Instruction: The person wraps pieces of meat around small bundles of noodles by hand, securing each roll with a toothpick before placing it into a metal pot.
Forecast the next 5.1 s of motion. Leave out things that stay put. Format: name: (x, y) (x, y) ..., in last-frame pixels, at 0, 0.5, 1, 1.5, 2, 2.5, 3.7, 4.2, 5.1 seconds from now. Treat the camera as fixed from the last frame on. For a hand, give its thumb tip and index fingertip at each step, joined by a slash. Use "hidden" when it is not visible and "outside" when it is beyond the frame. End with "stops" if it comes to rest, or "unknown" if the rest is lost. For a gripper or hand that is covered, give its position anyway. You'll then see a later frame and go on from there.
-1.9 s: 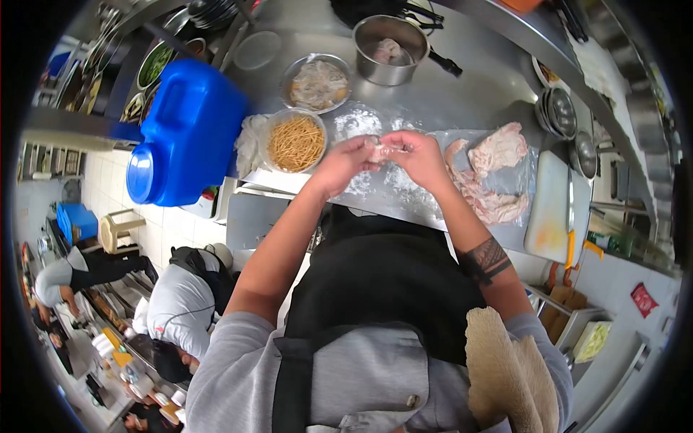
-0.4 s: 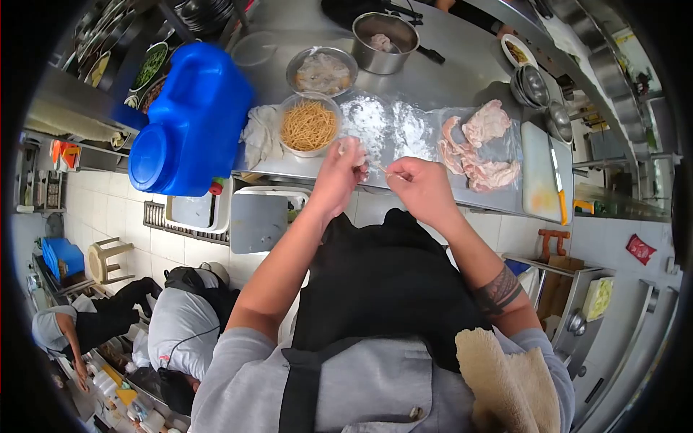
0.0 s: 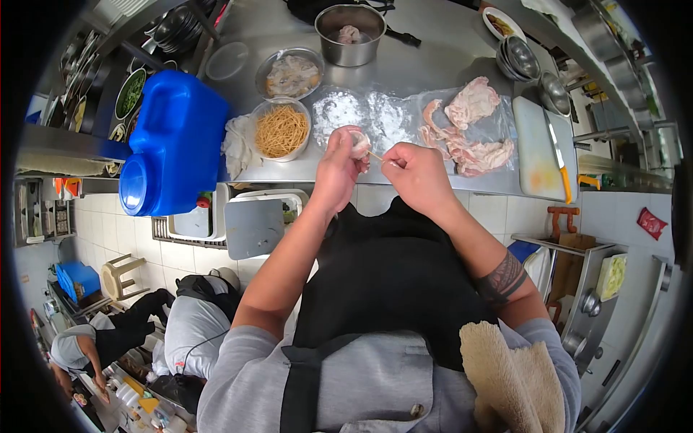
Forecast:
small rolled meat bundle: (360, 145) (361, 145) (368, 146) (373, 86) (349, 32) stops
long strip of raw meat: (444, 139) (444, 139) (444, 139) (444, 139) (444, 139) (452, 136) (416, 130) (383, 129) (369, 118)
left hand: (344, 129)/(360, 127) (353, 130)/(371, 127) (361, 133)/(373, 127) (359, 127)/(318, 91) (370, 169)/(357, 144) (448, 152)/(455, 132) (384, 148)/(384, 155) (354, 175)/(357, 183) (374, 172)/(361, 168)
right hand: (386, 161)/(387, 161) (393, 165)/(391, 162) (381, 162)/(379, 165) (386, 92)/(381, 98) (420, 137)/(419, 135) (463, 141)/(464, 133) (458, 108)/(454, 107) (410, 82)/(403, 78) (433, 134)/(433, 137)

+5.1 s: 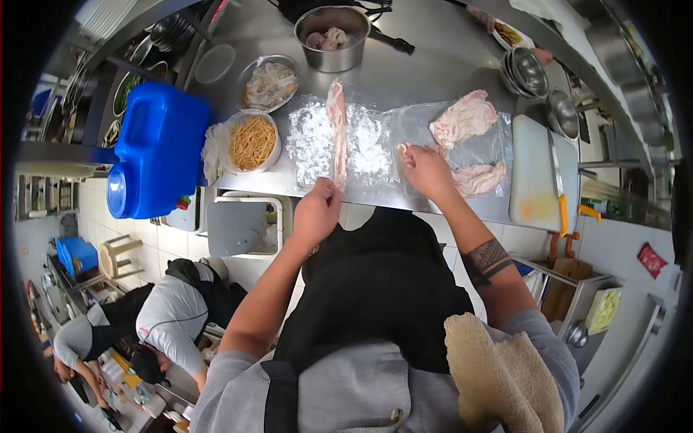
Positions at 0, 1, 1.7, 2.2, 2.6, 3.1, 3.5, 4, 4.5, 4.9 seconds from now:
long strip of raw meat: (339, 135) (331, 132) (325, 135) (302, 149) (302, 149) (330, 127) stops
small raw shrimp: hidden hidden hidden (280, 84) (331, 150) (338, 163) (344, 173) (341, 172) (343, 170) hidden
left hand: (339, 193)/(327, 186) (339, 162)/(342, 172) (335, 175)/(332, 163) (290, 214)/(287, 202) (300, 211)/(303, 197) (333, 191)/(342, 184) (332, 181)/(340, 173) (338, 170)/(335, 162) (337, 161)/(335, 152) (335, 171)/(337, 158)
right hand: (409, 155)/(411, 157) (334, 94)/(332, 91) (315, 96)/(311, 91) (282, 81)/(281, 73) (328, 146)/(330, 143) (343, 170)/(340, 167) (345, 171)/(341, 167) (348, 171)/(348, 163) (348, 173)/(343, 160) (347, 172)/(343, 161)

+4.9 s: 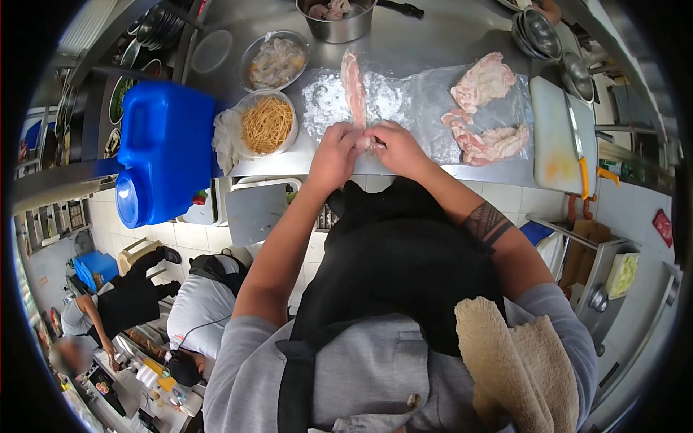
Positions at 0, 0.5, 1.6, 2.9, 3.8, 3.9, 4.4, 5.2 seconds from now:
long strip of raw meat: (354, 94) (352, 90) (349, 84) (343, 72) (346, 65) (347, 63) (347, 69) (348, 74)
left hand: (360, 144)/(362, 130) (359, 122)/(349, 127) (353, 128)/(357, 114) (349, 94)/(338, 96) (347, 88)/(339, 82) (349, 85)/(342, 74) (346, 99)/(350, 80) (349, 101)/(351, 86)
right hand: (373, 144)/(367, 133) (364, 120)/(368, 117) (371, 118)/(369, 115) (360, 100)/(361, 93) (356, 82)/(368, 74) (361, 81)/(370, 76) (364, 90)/(362, 85) (363, 94)/(364, 91)

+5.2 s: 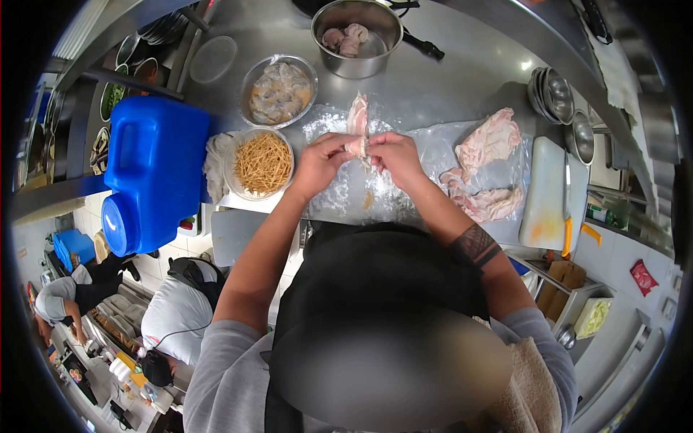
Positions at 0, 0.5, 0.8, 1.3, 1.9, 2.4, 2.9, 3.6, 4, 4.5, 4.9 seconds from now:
long strip of raw meat: (357, 130) (358, 130) (359, 127) (360, 121) (363, 120) (374, 154) (354, 179) (333, 193) (326, 199) (319, 199) (306, 209)
left hand: (352, 152)/(357, 137) (356, 156)/(356, 134) (356, 146)/(354, 126) (352, 136)/(363, 110) (363, 126)/(363, 105) (373, 152)/(382, 149) (354, 178)/(357, 166) (346, 195)/(341, 182) (342, 212)/(325, 187) (336, 208)/(323, 186) (298, 195)/(305, 187)
right hand: (368, 145)/(368, 141) (369, 150)/(367, 133) (365, 147)/(363, 124) (363, 133)/(369, 119) (371, 131)/(375, 116) (380, 158)/(379, 144) (363, 186)/(363, 174) (279, 158)/(274, 153) (259, 151)/(253, 152) (259, 151)/(259, 151) (256, 153)/(253, 145)

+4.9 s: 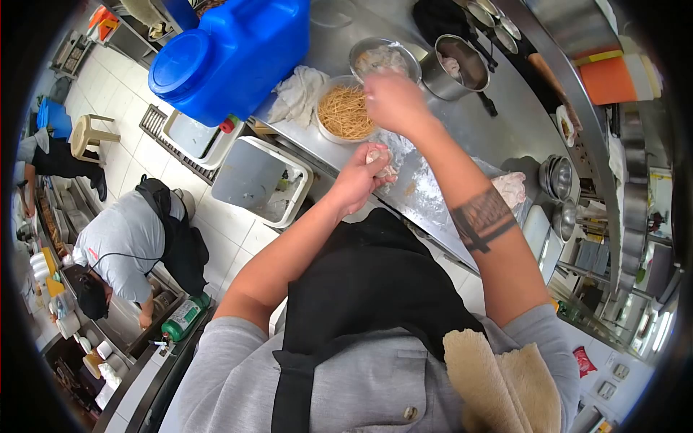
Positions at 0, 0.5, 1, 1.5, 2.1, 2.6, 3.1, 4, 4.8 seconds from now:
long strip of raw meat: (380, 163) (404, 153) (420, 153) (416, 149) (421, 148) (421, 146) (426, 155) (470, 78) (470, 78)
wooden toothpick: (361, 87) (444, 170) (464, 182) (460, 178) (467, 175) (463, 172) hidden hidden hidden
left hand: (384, 147)/(387, 146) (426, 137)/(431, 135) (457, 144)/(459, 143) (453, 145)/(455, 140) (461, 148)/(467, 144) (466, 150)/(469, 145) (466, 177)/(478, 140) (434, 207)/(441, 188) (466, 250)/(482, 238)
right hand: (373, 94)/(372, 87) (452, 179)/(457, 178) (467, 190)/(465, 189) (465, 186)/(464, 188) (469, 185)/(469, 182) (465, 174)/(464, 172) (458, 169)/(452, 167) (428, 206)/(420, 209) (482, 227)/(483, 223)

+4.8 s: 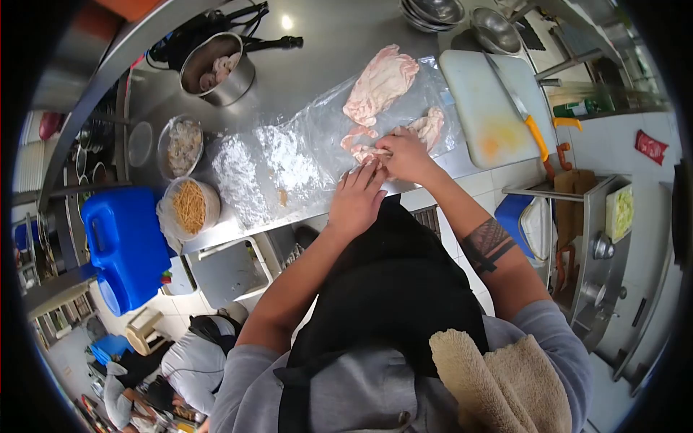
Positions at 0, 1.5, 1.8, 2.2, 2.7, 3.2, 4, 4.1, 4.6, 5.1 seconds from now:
folded piece of raw meat: (426, 130) (425, 131) (423, 127) (421, 121) (424, 131) (437, 132) (435, 140) (428, 137) (431, 150) (425, 159)
left hand: (382, 192)/(384, 166) (417, 159)/(416, 139) (417, 158)/(416, 133) (416, 158)/(414, 135) (413, 158)/(413, 131) (427, 161)/(427, 130) (417, 151)/(422, 137) (414, 148)/(416, 134) (412, 163)/(419, 145) (408, 176)/(407, 159)
right hand: (381, 150)/(381, 145) (441, 121)/(444, 119) (421, 127)/(428, 138) (419, 131)/(431, 128) (432, 111)/(428, 114) (458, 117)/(450, 112) (421, 150)/(426, 133) (416, 147)/(423, 131) (427, 155)/(430, 142) (418, 162)/(422, 153)

